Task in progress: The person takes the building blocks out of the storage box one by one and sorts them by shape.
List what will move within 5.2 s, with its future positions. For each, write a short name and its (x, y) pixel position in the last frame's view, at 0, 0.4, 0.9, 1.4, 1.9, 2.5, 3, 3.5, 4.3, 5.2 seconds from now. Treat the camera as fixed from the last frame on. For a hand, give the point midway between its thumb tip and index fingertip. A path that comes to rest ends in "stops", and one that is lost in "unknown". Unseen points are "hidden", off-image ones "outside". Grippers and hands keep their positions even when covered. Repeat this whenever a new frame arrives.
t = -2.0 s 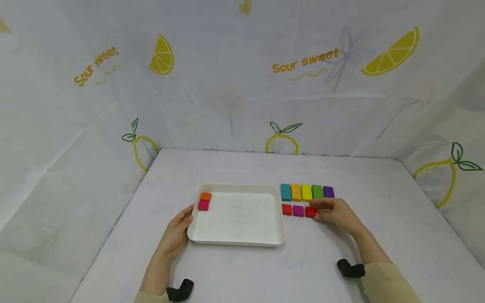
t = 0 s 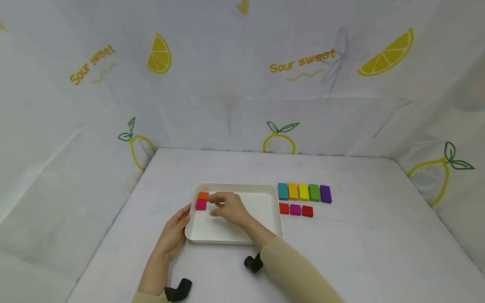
pink square block: (201, 205) (201, 205) (201, 205) (200, 210) (200, 210) (200, 211) (202, 211) (211, 202) (273, 189) (321, 207)
right hand: (213, 206) (208, 204) (205, 206) (206, 208) (206, 209) (205, 211) (206, 210) (215, 201) (279, 188) (327, 204)

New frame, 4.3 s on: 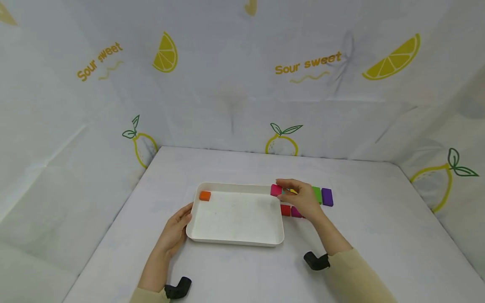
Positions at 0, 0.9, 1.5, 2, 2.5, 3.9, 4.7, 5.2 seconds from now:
pink square block: (276, 190) (323, 209) (321, 215) stops
right hand: (282, 190) (329, 207) (327, 212) (326, 213) (326, 211) (217, 191) (213, 193) (213, 192)

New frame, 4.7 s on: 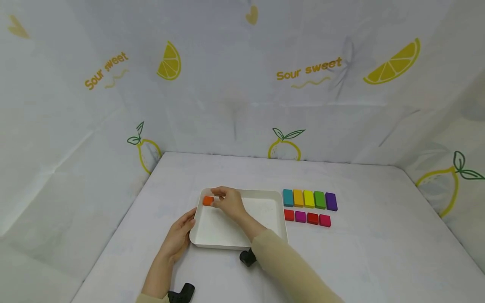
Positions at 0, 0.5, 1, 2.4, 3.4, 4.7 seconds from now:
orange square block: (208, 201) (209, 200) (208, 200) (215, 198) (300, 191) (338, 221)
right hand: (216, 197) (216, 197) (216, 199) (219, 197) (309, 190) (345, 218)

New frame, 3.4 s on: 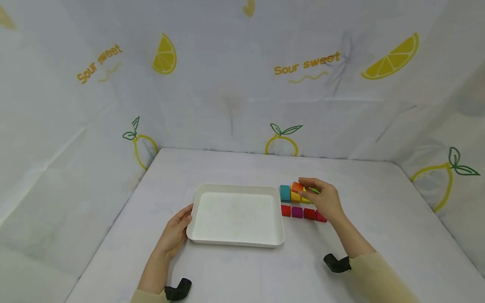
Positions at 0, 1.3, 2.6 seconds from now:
orange square block: (298, 188) (335, 216) (334, 217)
right hand: (306, 186) (342, 214) (341, 215)

